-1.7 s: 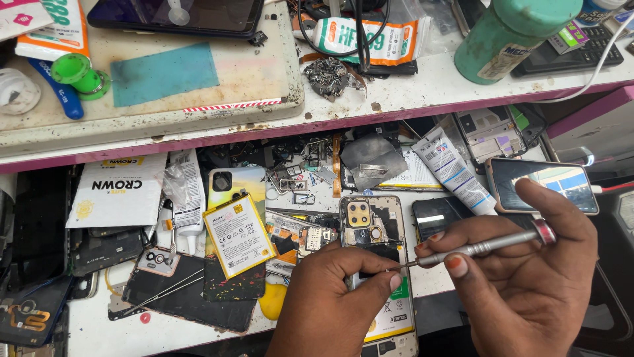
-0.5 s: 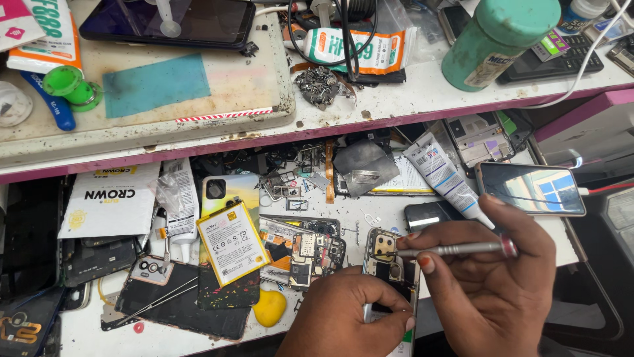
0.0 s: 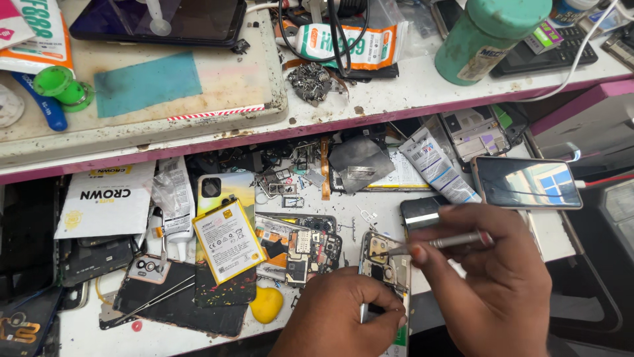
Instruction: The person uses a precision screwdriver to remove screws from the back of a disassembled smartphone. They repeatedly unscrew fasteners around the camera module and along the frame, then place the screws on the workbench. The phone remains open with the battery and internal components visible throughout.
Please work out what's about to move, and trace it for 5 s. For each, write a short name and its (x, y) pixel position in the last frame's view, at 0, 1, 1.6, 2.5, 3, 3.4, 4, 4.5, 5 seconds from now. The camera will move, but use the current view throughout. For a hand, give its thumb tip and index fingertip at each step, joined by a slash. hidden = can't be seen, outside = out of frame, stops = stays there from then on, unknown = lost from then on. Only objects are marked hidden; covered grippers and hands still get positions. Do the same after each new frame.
silver precision screwdriver with red cap: (434, 245) (430, 244) (430, 246) (465, 241) (461, 240) (465, 240) (459, 243) (455, 250) (464, 250)
opened smartphone with gold camera module and green sticker: (383, 305) (383, 308) (382, 307) (367, 276) (367, 275) (365, 274) stops
left hand: (400, 323)/(397, 314) (395, 325)/(394, 317) (397, 323)/(396, 315) (391, 287)/(383, 270) (391, 286)/(382, 269) (391, 284)/(382, 269) (387, 284)/(381, 269) (383, 286)/(377, 270) (389, 287)/(379, 270)
right hand: (420, 250)/(454, 215) (414, 248)/(447, 203) (409, 252)/(449, 198) (456, 236)/(525, 186) (446, 236)/(517, 184) (451, 233)/(519, 189) (444, 238)/(512, 193) (435, 259)/(538, 184) (437, 255)/(575, 186)

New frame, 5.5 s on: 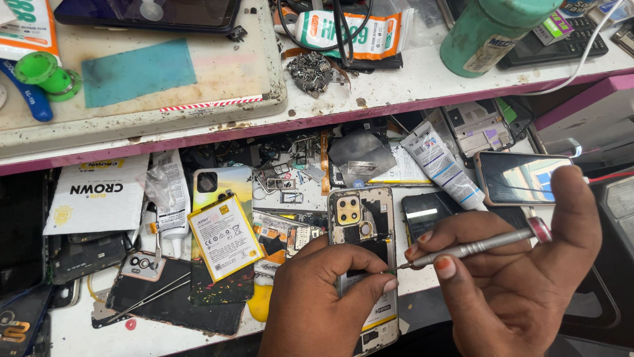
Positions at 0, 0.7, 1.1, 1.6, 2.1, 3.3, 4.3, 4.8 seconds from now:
silver precision screwdriver with red cap: (470, 249) (460, 246) (514, 233) (480, 220) (489, 222) (483, 220) (492, 214) (432, 218)
opened smartphone with gold camera module and green sticker: (363, 271) (363, 271) (371, 281) (373, 285) (375, 290) (373, 293) (373, 280) (306, 197)
left hand: (389, 285)/(381, 267) (393, 288)/(382, 268) (394, 292)/(388, 269) (386, 297)/(389, 275) (388, 302)/(390, 279) (388, 307)/(390, 286) (386, 291)/(387, 268) (328, 252)/(238, 145)
right hand: (443, 250)/(577, 178) (428, 257)/(520, 177) (475, 230)/(590, 198) (454, 226)/(539, 187) (467, 218)/(513, 203) (459, 217)/(503, 197) (482, 207)/(528, 188) (420, 224)/(439, 191)

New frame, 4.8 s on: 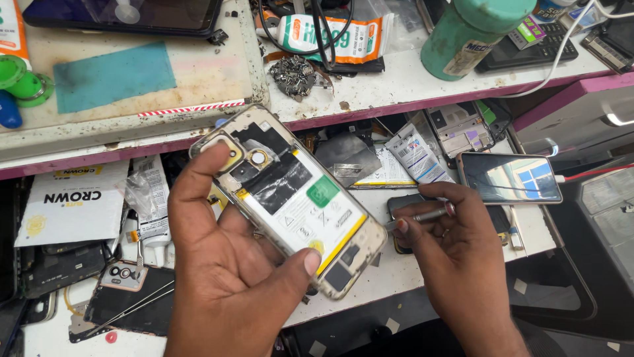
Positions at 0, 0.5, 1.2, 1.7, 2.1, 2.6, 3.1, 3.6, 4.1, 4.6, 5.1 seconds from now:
silver precision screwdriver with red cap: (416, 218) (414, 218) (442, 210) (445, 231) (439, 232) (439, 234) (436, 233) (442, 236) (441, 244) (417, 251) (410, 246)
opened smartphone with gold camera module and green sticker: (289, 201) (286, 200) (314, 219) (350, 244) (347, 245) (341, 243) (334, 241) (338, 243) (309, 225) (307, 228) (304, 231)
left hand: (313, 256)/(220, 150) (300, 249)/(254, 162) (306, 246)/(245, 155) (376, 274)/(380, 245) (373, 271)/(377, 253) (369, 270)/(366, 259) (364, 269)/(359, 256) (368, 268)/(363, 259) (343, 248)/(345, 246) stops
right hand: (405, 224)/(422, 191) (406, 224)/(421, 191) (445, 208)/(469, 179) (467, 229)/(482, 190) (457, 232)/(475, 188) (459, 234)/(480, 190) (435, 233)/(474, 186) (438, 243)/(521, 169) (427, 249)/(503, 195) (398, 261)/(441, 212) (392, 255)/(418, 223)

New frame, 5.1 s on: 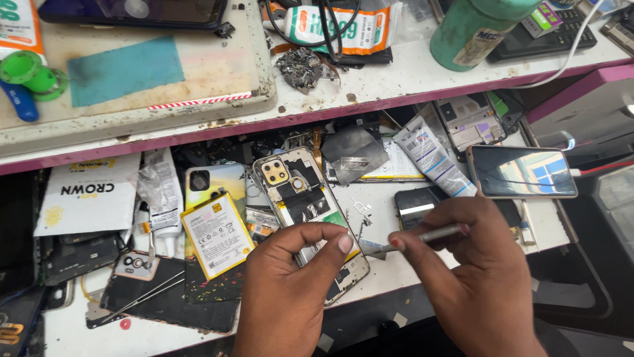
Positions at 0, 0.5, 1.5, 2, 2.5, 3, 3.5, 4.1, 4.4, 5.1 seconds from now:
silver precision screwdriver with red cap: (418, 239) (417, 237) (443, 225) (434, 225) (428, 228) (446, 234) (419, 249) (402, 254) (406, 254) (398, 251)
opened smartphone with gold camera module and green sticker: (311, 224) (311, 225) (316, 222) (327, 228) (327, 229) (322, 219) (313, 215) (304, 212) stops
left hand: (346, 243)/(348, 237) (342, 241)/(348, 236) (354, 244)/(352, 232) (363, 251)/(360, 240) (361, 251)/(357, 241) (327, 223)/(352, 207) (305, 218)/(339, 202) (301, 221)/(330, 202) (304, 224)/(328, 203) (307, 225)/(330, 205)
right hand: (400, 248)/(426, 216) (402, 242)/(431, 210) (425, 221)/(476, 172) (430, 220)/(472, 176) (417, 225)/(460, 184) (422, 243)/(494, 177) (400, 256)/(460, 189) (391, 263)/(422, 227) (386, 263)/(419, 225) (389, 264)/(412, 228)

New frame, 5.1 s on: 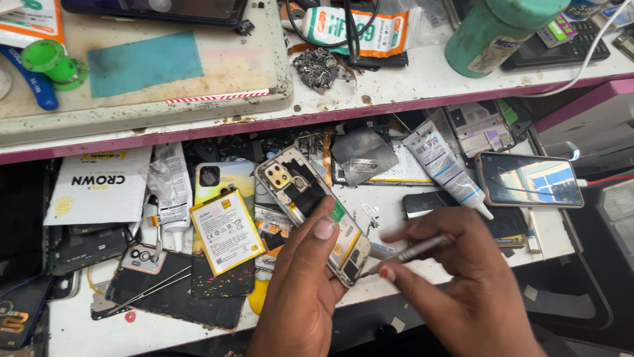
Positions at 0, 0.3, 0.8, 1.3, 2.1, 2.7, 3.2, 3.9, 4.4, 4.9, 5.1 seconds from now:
silver precision screwdriver with red cap: (406, 255) (406, 257) (421, 242) (427, 213) (450, 219) (445, 227) (446, 225) (460, 214) (431, 222) (441, 221) (449, 219)
opened smartphone with gold camera module and green sticker: (314, 216) (315, 216) (311, 214) (316, 226) (333, 231) (348, 235) (347, 235) (342, 236) (332, 231) stops
left hand: (317, 225)/(337, 206) (315, 225)/(336, 205) (325, 227)/(334, 200) (342, 236)/(342, 210) (361, 249)/(363, 227) (375, 255)/(383, 248) (375, 253)/(381, 253) (365, 247)/(371, 247) (352, 236)/(364, 243) (357, 245)/(361, 247) (360, 250)/(363, 248)
right hand: (396, 267)/(420, 232) (390, 271)/(414, 238) (411, 247)/(445, 210) (425, 221)/(447, 189) (456, 221)/(489, 182) (458, 227)/(486, 183) (457, 226)/(485, 181) (466, 209)/(498, 180) (425, 222)/(447, 190) (435, 219)/(462, 186) (449, 214)/(476, 183)

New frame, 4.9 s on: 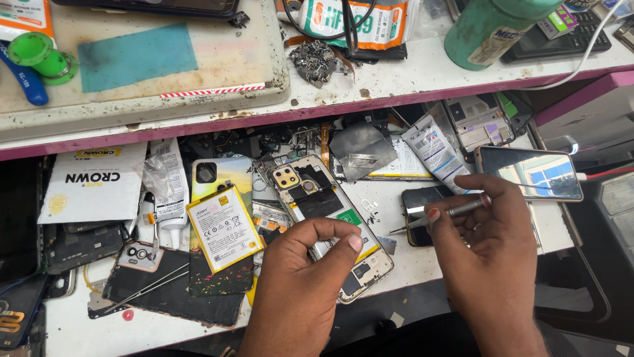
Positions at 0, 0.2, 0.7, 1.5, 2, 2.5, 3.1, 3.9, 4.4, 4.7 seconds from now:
silver precision screwdriver with red cap: (440, 216) (448, 214) (438, 222) (438, 223) (447, 230) (449, 231) (448, 236) (451, 228) (460, 226) (471, 237)
opened smartphone with gold camera module and green sticker: (330, 229) (333, 230) (348, 235) (343, 235) (339, 233) (338, 233) (340, 234) (343, 234) (345, 235) (334, 229)
left hand: (356, 241)/(360, 243) (359, 246)/(362, 243) (379, 260)/(381, 253) (374, 256)/(375, 257) (374, 253)/(376, 252) (373, 254)/(374, 253) (372, 257)/(371, 251) (376, 256)/(376, 254) (381, 258)/(380, 254) (371, 251)/(369, 249)
right hand: (434, 214)/(461, 180) (449, 209)/(476, 177) (453, 211)/(465, 179) (448, 214)/(470, 180) (444, 229)/(490, 184) (444, 231)/(497, 184) (440, 235)/(496, 185) (443, 226)/(498, 178) (450, 230)/(535, 167) (457, 237)/(527, 178)

